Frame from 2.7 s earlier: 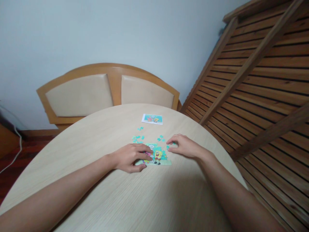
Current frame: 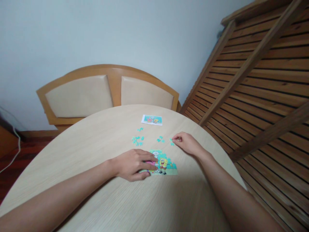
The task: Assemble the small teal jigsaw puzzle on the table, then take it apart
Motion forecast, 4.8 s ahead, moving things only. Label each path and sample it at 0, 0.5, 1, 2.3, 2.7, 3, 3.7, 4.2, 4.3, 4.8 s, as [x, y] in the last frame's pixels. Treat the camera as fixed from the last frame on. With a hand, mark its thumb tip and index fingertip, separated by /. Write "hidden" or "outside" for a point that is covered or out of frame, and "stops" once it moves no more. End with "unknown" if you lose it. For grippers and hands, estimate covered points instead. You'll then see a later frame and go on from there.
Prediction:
teal patterned puzzle piece: [163, 141] [163, 141] [163, 141] [167, 142] [160, 146] [151, 151] [151, 152] [150, 151] [150, 151] [163, 150]
left hand: [149, 176]/[159, 171] [149, 178]/[157, 174] [147, 178]/[155, 176] [147, 177]/[156, 174] [148, 156]/[151, 158] [147, 150]/[149, 150] [146, 151]/[148, 152] [147, 151]/[149, 152] [148, 151]/[149, 151] [151, 166]/[156, 163]
right hand: [173, 140]/[173, 140] [172, 141]/[171, 139] [173, 142]/[172, 140] [166, 143]/[167, 142] [160, 146]/[160, 144] [152, 150]/[152, 144] [153, 152]/[152, 148] [154, 155]/[151, 152] [152, 154]/[150, 152] [163, 150]/[163, 149]

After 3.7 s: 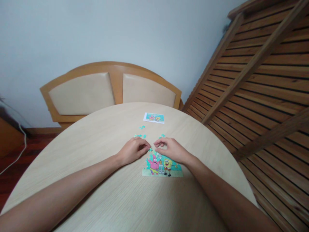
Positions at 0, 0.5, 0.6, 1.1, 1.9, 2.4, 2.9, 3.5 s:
teal patterned puzzle piece: [153, 150] [152, 148] [152, 149] [165, 148] [168, 151] [168, 150] [168, 152] [153, 148]
left hand: [148, 148]/[150, 150] [149, 148]/[151, 150] [150, 148]/[151, 149] [153, 164]/[158, 161] [151, 170]/[159, 166] [151, 170]/[159, 166] [151, 169]/[159, 167] [152, 150]/[151, 146]
right hand: [155, 150]/[153, 146] [156, 153]/[153, 150] [154, 151]/[152, 150] [165, 148]/[165, 147] [170, 150]/[170, 152] [170, 152]/[169, 152] [168, 154]/[169, 152] [154, 147]/[151, 145]

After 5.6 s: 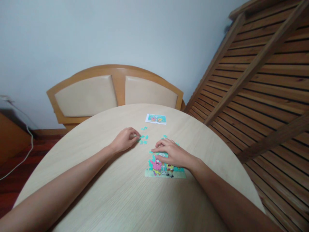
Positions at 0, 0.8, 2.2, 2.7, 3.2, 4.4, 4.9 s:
teal puzzle piece: hidden [142, 146] [148, 151] [148, 152] [148, 152] hidden hidden
teal puzzle piece: hidden hidden hidden [138, 138] [137, 137] [153, 147] [153, 152]
right hand: [156, 158]/[151, 153] [156, 158]/[151, 152] [152, 152]/[149, 151] [158, 147]/[153, 147] [158, 147]/[154, 147] [155, 148]/[150, 146] [155, 150]/[153, 150]

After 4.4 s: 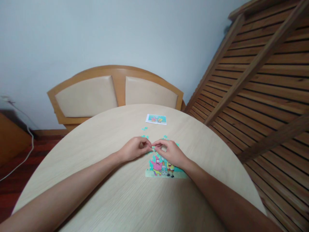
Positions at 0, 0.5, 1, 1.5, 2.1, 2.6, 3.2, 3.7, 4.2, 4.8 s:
teal puzzle piece: [153, 148] [153, 153] [153, 153] [153, 154] [153, 154] [154, 154] hidden hidden hidden hidden
teal puzzle piece: hidden hidden hidden hidden hidden [168, 141] [168, 140] [170, 142] [172, 143] [168, 149]
left hand: [152, 150]/[151, 149] [151, 157]/[152, 155] [150, 157]/[153, 155] [150, 157]/[152, 155] [150, 157]/[153, 155] [150, 159]/[155, 157] [152, 172]/[160, 169] [153, 169]/[159, 166] stops
right hand: [155, 149]/[151, 146] [155, 151]/[154, 150] [155, 152]/[153, 152] [156, 153]/[154, 152] [156, 153]/[154, 152] [180, 137]/[178, 137] [169, 142]/[169, 140] [171, 144]/[169, 141] [173, 146]/[171, 142] [166, 148]/[169, 148]

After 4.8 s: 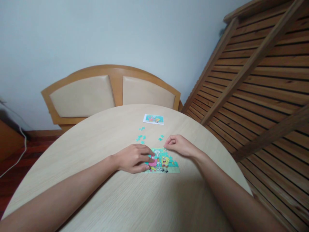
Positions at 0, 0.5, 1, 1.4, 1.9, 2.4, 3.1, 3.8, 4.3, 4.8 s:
teal puzzle piece: [160, 139] [160, 139] [160, 139] [163, 141] [170, 144] [171, 147] [170, 148] [153, 149] [146, 154] [147, 157]
teal puzzle piece: [162, 137] [162, 137] [162, 137] [165, 138] [169, 140] stops
left hand: [149, 169]/[155, 164] [149, 169]/[155, 164] [149, 169]/[155, 165] [150, 169]/[155, 164] [146, 156]/[153, 155] [141, 152]/[151, 152] [143, 151]/[151, 152] [151, 150]/[152, 148] [145, 153]/[144, 154] [147, 155]/[146, 157]
right hand: [163, 147]/[166, 147] [164, 149]/[166, 149] [164, 148]/[163, 147] [164, 143]/[162, 141] [172, 145]/[168, 144] [172, 148]/[172, 147] [172, 151]/[171, 148] [152, 151]/[154, 150] [153, 168]/[147, 151] [155, 164]/[149, 149]

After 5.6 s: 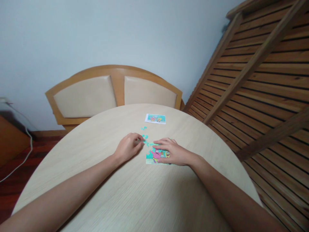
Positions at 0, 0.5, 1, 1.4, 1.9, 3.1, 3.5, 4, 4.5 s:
teal puzzle piece: [173, 140] [173, 140] [173, 140] [173, 140] [177, 142] [163, 139] [165, 140] [170, 141] [170, 141]
left hand: [143, 144]/[143, 142] [139, 141]/[140, 137] [140, 140]/[140, 137] [140, 140]/[141, 137] [143, 140]/[144, 138] [157, 169]/[165, 161] [155, 165]/[161, 163] [146, 147]/[150, 146] [147, 149]/[150, 149]
right hand: [157, 163]/[152, 149] [157, 164]/[152, 150] [167, 145]/[163, 141] [177, 141]/[174, 141] [177, 143]/[175, 142] [163, 140]/[160, 138] [165, 140]/[162, 138] [170, 141]/[169, 139] [170, 140]/[169, 139]

